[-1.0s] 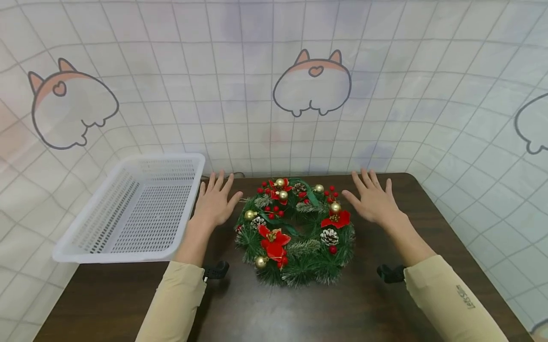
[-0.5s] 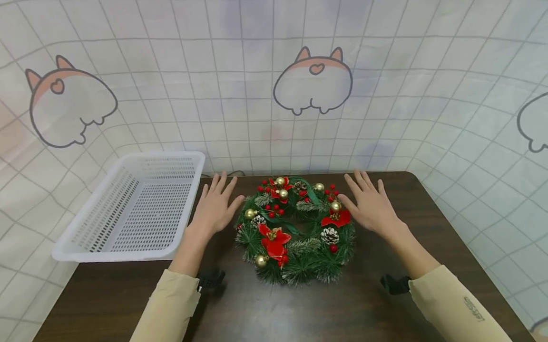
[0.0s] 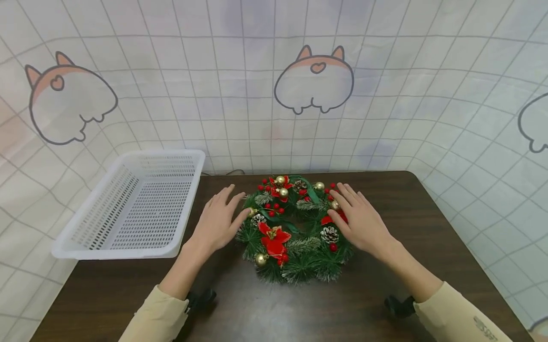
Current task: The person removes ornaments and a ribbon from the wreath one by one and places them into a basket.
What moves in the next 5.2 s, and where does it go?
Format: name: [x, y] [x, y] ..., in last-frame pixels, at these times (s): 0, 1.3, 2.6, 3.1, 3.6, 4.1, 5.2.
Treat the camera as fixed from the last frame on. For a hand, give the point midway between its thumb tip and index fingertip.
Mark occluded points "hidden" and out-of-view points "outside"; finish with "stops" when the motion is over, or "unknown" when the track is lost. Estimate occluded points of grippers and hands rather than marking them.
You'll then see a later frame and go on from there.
small gold ball ornament: [261, 258] [261, 258] [259, 257] [265, 254] [269, 254] [275, 259] [278, 271]
left hand: [248, 201] [260, 256] [262, 256] [268, 252] [271, 251] [277, 257] [280, 269]
right hand: [327, 201] [298, 241] unknown

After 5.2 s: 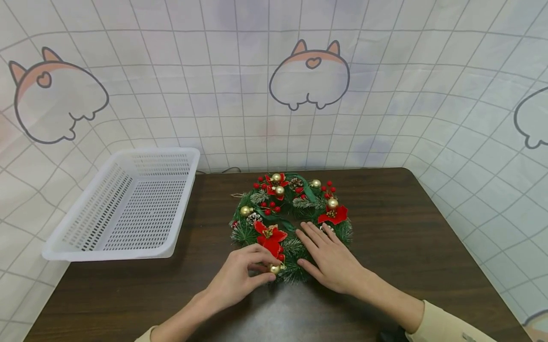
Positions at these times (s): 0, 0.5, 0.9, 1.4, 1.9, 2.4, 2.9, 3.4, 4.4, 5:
small gold ball ornament: [275, 269] [273, 279] [269, 287] [253, 261] [235, 243] [217, 218] [203, 200] [182, 187] [155, 170] [149, 174]
left hand: [277, 267] [275, 277] [270, 283] [254, 260] [237, 241] [218, 218] [205, 201] [186, 185] [159, 170] [155, 173]

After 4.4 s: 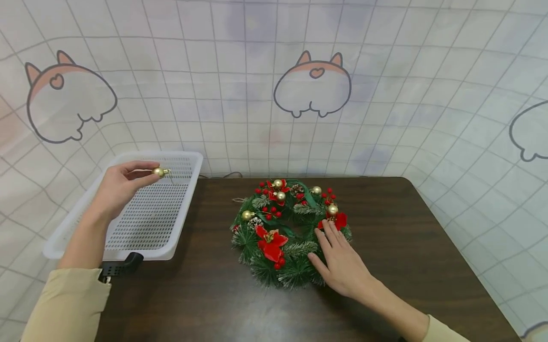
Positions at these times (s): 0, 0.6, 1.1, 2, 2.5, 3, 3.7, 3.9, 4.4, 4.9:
small gold ball ornament: [159, 172] [153, 176] [154, 174] [158, 187] [164, 196] [170, 197] [173, 202] stops
left hand: [163, 172] [158, 174] [160, 172] [164, 185] [170, 195] [174, 196] [175, 188] [177, 181] [190, 173] [209, 174]

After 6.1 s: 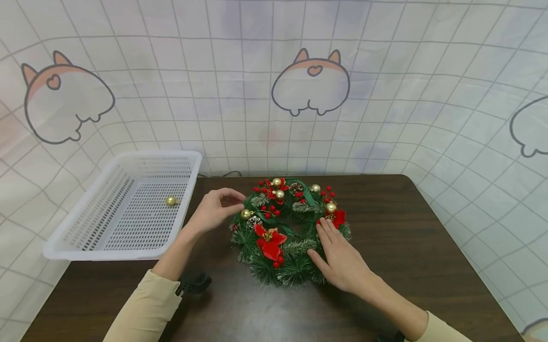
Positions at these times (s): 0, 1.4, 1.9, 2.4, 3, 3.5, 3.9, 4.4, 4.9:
small gold ball ornament: [246, 214] [245, 214] [247, 212] [254, 211] [263, 211] [269, 210] [274, 210] [274, 204] [253, 194]
left hand: [245, 203] [249, 213] [249, 211] [256, 211] [265, 211] [271, 210] [276, 210] [275, 204] [254, 195]

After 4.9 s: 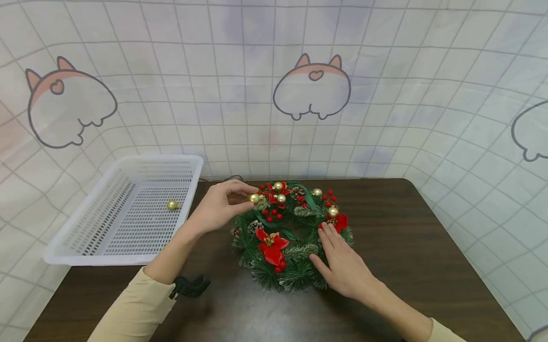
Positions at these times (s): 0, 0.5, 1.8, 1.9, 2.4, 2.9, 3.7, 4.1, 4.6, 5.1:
small gold ball ornament: [254, 198] [230, 189] [171, 176] [169, 177] [168, 187] [172, 188] [175, 194] [181, 200] stops
green Christmas wreath: [293, 236] [293, 236] [293, 236] [293, 236] [293, 236] [293, 236] [293, 236] [293, 236] [292, 236] [288, 245]
left hand: [256, 198] [233, 189] [175, 176] [173, 176] [174, 187] [177, 187] [180, 193] [179, 193] [180, 186] [184, 178]

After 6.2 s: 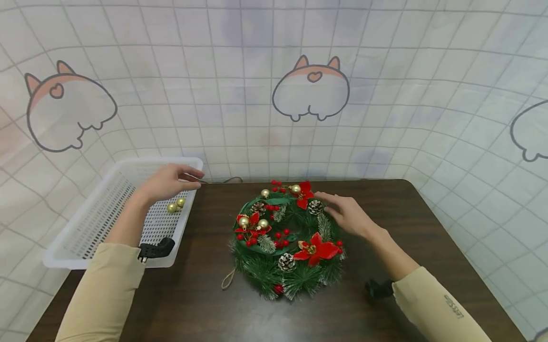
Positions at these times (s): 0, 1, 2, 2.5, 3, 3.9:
small gold ball ornament: [243, 222] [243, 222] [240, 225] [239, 224] [240, 227] [249, 237]
left hand: [204, 181] [234, 204] [241, 223] [241, 224] [241, 227] [247, 239]
right hand: [316, 201] [283, 259] [290, 244] [292, 242] unknown

